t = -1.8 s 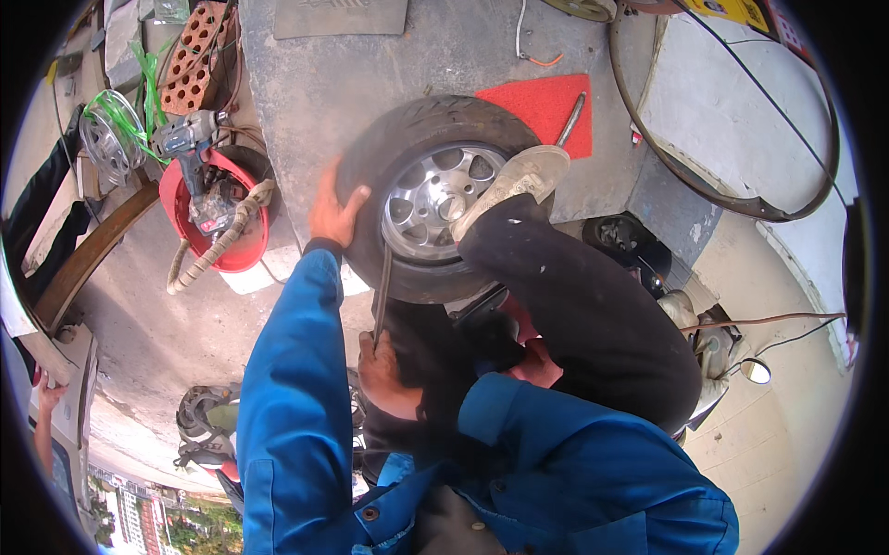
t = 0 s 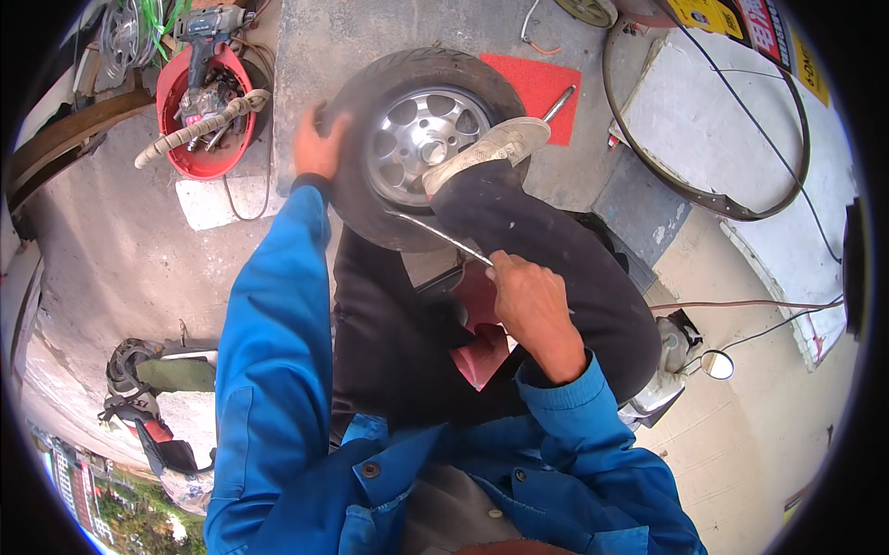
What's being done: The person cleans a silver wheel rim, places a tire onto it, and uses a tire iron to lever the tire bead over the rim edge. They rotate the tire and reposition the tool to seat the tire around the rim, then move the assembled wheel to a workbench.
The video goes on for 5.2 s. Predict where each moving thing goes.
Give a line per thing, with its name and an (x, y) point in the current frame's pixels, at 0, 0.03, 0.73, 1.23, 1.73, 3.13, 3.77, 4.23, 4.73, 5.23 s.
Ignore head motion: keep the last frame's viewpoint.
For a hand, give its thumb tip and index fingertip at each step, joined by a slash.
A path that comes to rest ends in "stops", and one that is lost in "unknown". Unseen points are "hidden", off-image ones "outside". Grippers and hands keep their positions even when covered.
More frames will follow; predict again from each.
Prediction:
black tire on silver rim: (429, 147) (429, 147) (424, 152) (429, 147) (425, 144) (414, 137) (426, 115) stops
metal tire iron: (479, 258) (486, 240) (451, 161) (437, 248) (431, 253) (414, 249) (338, 207) (323, 210) stops
metal tire iron: (556, 107) (556, 107) (556, 107) (556, 107) (556, 107) (556, 107) (556, 107) (556, 107) (591, 153) (527, 135)
left hand: (351, 120)/(325, 103) (345, 127)/(322, 115) (330, 223)/(356, 198) (342, 157)/(313, 148) (351, 161)/(312, 150) (370, 200)/(333, 186) (358, 181)/(309, 137) (347, 160)/(300, 142) (364, 148)/(297, 138) (370, 143)/(305, 133)
right hand: (488, 286)/(497, 288) (497, 260)/(506, 262) (458, 162)/(465, 159) (434, 263)/(441, 249) (443, 279)/(448, 265) (406, 252)/(410, 261) (296, 237)/(297, 228) (544, 161)/(554, 159) (583, 148)/(589, 142) (531, 140)/(523, 133)

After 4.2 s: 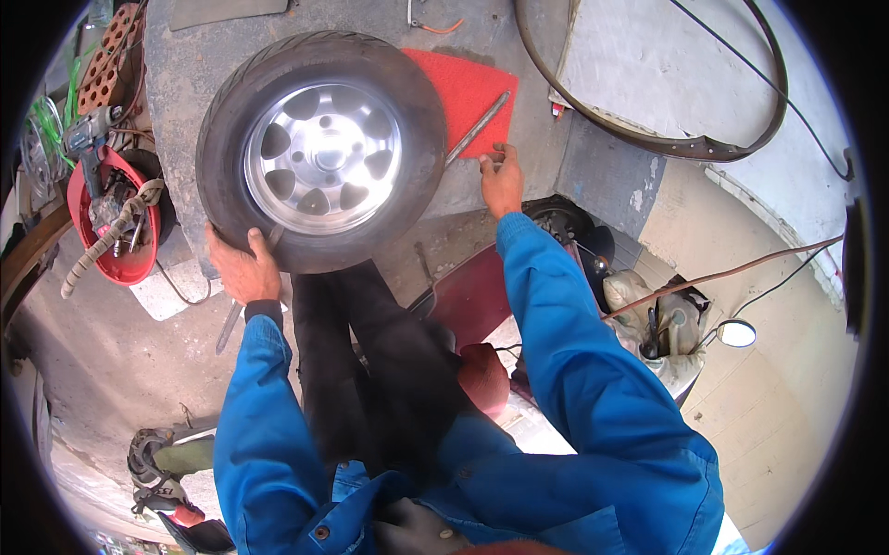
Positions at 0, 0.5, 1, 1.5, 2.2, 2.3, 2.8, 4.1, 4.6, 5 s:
black tire on silver rim: (322, 153) (318, 154) (318, 156) (308, 157) (319, 159) (317, 158) (314, 145) (299, 148) stops
metal tire iron: (247, 289) (242, 297) (240, 296) (232, 299) (239, 296) (240, 295) (186, 256) (174, 234) stops
metal tire iron: (475, 130) (522, 127) (419, 139) (337, 134) (464, 215) (467, 214) (409, 254) (393, 107) (416, 174) (460, 196)
left hand: (254, 228)/(204, 225) (267, 209)/(200, 223) (271, 202)/(203, 216) (282, 197)/(211, 210) (278, 199)/(211, 209) (279, 200)/(210, 210) (254, 168)/(184, 145) (265, 161)/(214, 140) stops
right hand: (475, 153)/(488, 147) (513, 124)/(519, 115) (436, 140)/(425, 134) (353, 142)/(359, 137) (496, 228)/(484, 201) (493, 225)/(481, 199) (431, 281)/(430, 253) (424, 85)/(417, 88) (462, 181)/(450, 164) (495, 213)/(486, 192)

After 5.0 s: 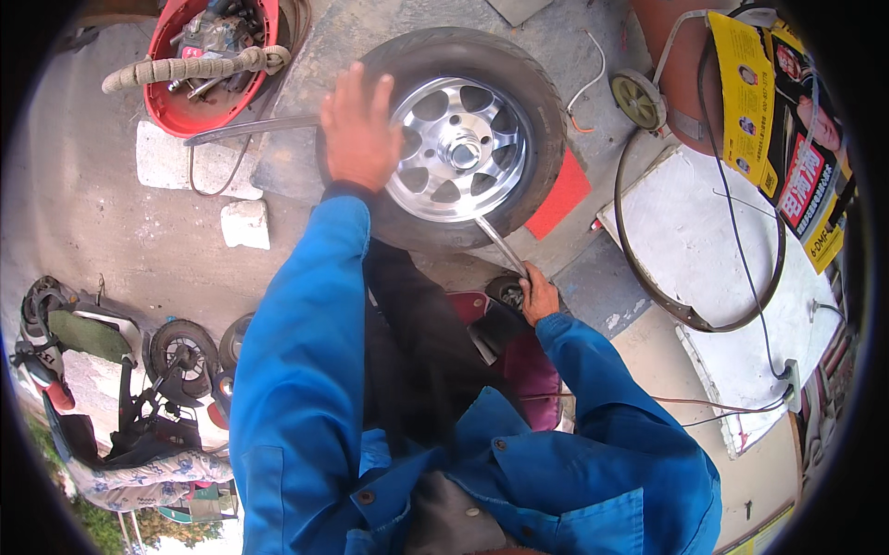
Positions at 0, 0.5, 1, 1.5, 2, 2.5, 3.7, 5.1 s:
black tire on silver rim: (449, 142) (459, 150) (452, 159) (450, 158) (447, 155) hidden (442, 156) (437, 157)
metal tire iron: (285, 123) (302, 107) (306, 98) stops
metal tire iron: (511, 255) (475, 272) (450, 281) (496, 265) (552, 185) (490, 168) (508, 259) (493, 263)
left hand: (397, 124)/(387, 73) (402, 112)/(393, 46) (400, 148)/(337, 103) (396, 143)/(339, 109) (398, 144)/(341, 111) unknown
right hand: (521, 280)/(523, 261) (477, 300)/(484, 281) (450, 312)/(457, 296) (510, 280)/(509, 265) (571, 184)/(566, 179) (499, 170)/(499, 168) (518, 279)/(519, 260) (504, 275)/(503, 257)

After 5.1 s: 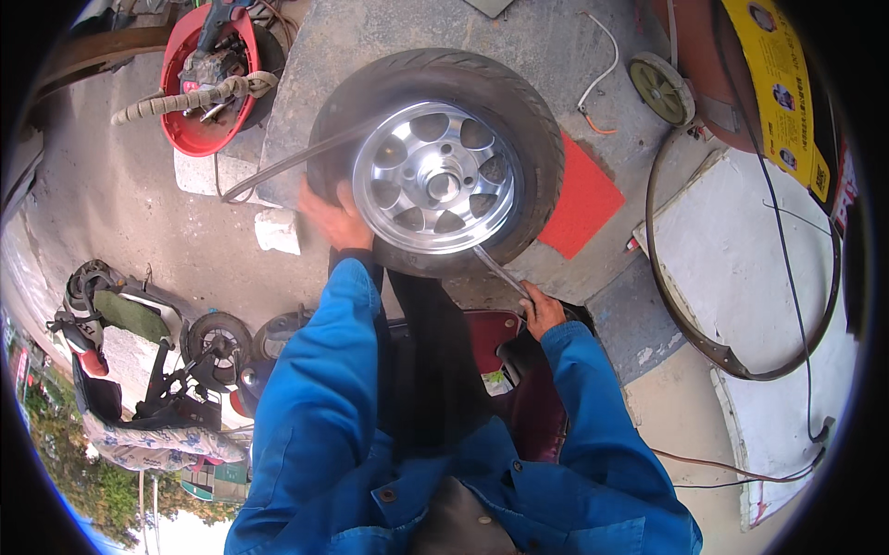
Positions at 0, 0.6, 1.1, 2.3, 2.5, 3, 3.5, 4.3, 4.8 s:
black tire on silver rim: (436, 168) (439, 152) (446, 140) (442, 142) (442, 142) (454, 144) (433, 146) (426, 146) (420, 147)
metal tire iron: (511, 282) (432, 293) (441, 271) (486, 182) (503, 252) (476, 276) (401, 283) (516, 181) (477, 171)
left hand: (346, 177)/(300, 175) (366, 141)/(320, 79) (349, 175)/(313, 173) (389, 180)/(364, 151) (392, 181)/(365, 149) (390, 175)/(367, 147) (348, 153)/(311, 122) (349, 161)/(306, 143) (371, 162)/(348, 135)
right hand: (523, 296)/(522, 276) (431, 323)/(437, 303) (450, 300)/(459, 278) (500, 184)/(507, 176) (492, 266)/(497, 249) (483, 313)/(486, 284) (394, 318)/(414, 287) (532, 182)/(538, 174) (487, 163)/(490, 160)

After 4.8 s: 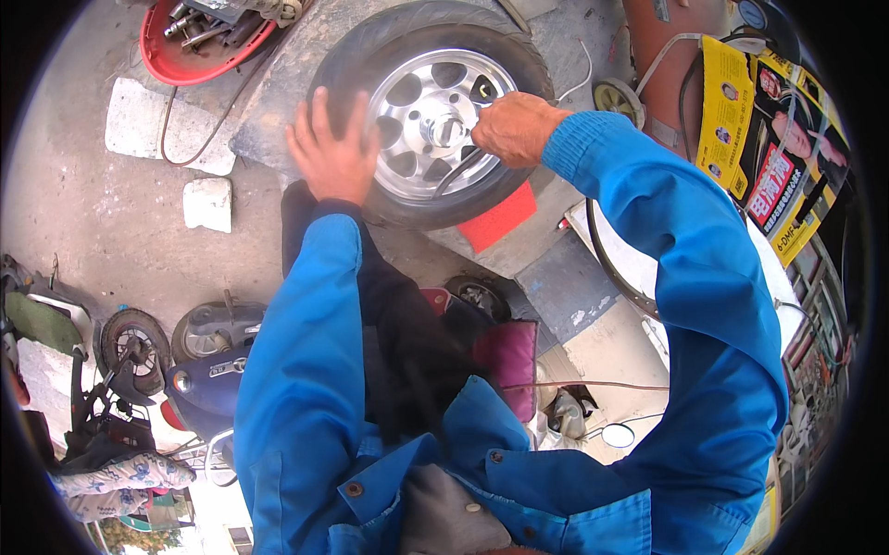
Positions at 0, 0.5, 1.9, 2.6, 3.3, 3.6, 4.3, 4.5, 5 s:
black tire on silver rim: (433, 118) (437, 118) (439, 116) (441, 115) (441, 115) (443, 118) (451, 113) (449, 116) (436, 111)
metal tire iron: (483, 148) (475, 237) (429, 233) (496, 105) (478, 129) (518, 140) (517, 238) (510, 242) (502, 229)
left hand: (372, 125)/(365, 92) (367, 125)/(363, 92) (365, 124)/(305, 99) (371, 126)/(314, 99) (375, 126)/(319, 100) (402, 66)/(382, 17) (391, 60)/(378, 12) (394, 60)/(375, 14) (375, 59)/(360, 10)
right hand: (497, 143)/(495, 141) (481, 250)/(477, 230) (453, 255)/(456, 251) (487, 126)/(478, 112) (474, 163)/(462, 144) (545, 87)/(528, 137) (537, 284)/(535, 274) (539, 279)/(542, 263) (528, 246)/(530, 255)

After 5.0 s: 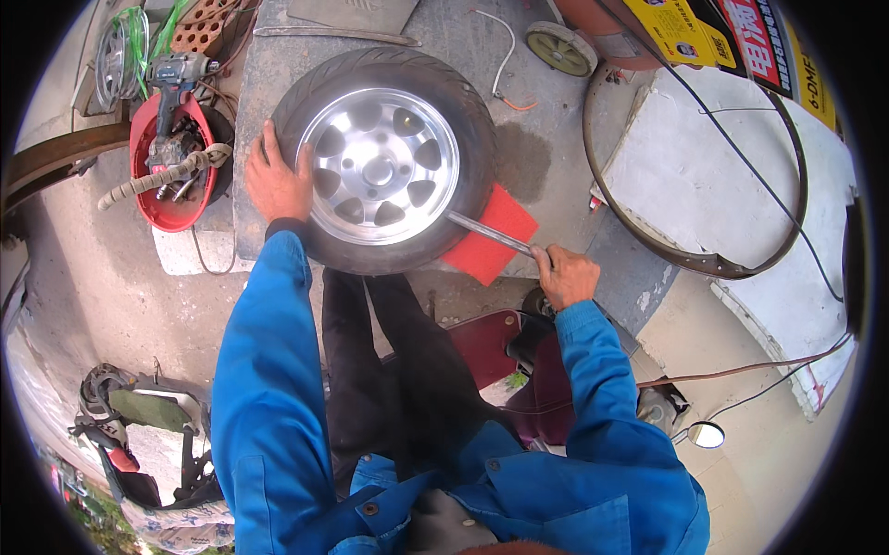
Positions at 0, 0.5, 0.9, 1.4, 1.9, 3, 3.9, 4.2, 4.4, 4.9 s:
black tire on silver rim: (381, 161) (375, 162) (377, 165) (367, 211) (328, 256) (315, 270) (400, 435) (342, 538) (228, 548) hidden
metal tire iron: (507, 240) (492, 180) (492, 180) (492, 180) (492, 180) (492, 180) hidden hidden hidden hidden
left hand: (306, 147)/(267, 120) (437, 256)/(416, 195) (447, 257)/(425, 203) (384, 347)/(377, 282) (320, 268)/(311, 241) (318, 262)/(310, 257) (369, 372)/(366, 350) (315, 471)/(310, 436) (185, 478)/(167, 433) (65, 436)/(60, 412)
right hand: (537, 249)/(549, 256) (489, 192)/(533, 170) (443, 163)/(506, 124) (438, 245)/(469, 199) (379, 333)/(405, 240) (370, 351)/(404, 269) outside/(419, 465) outside outside unknown

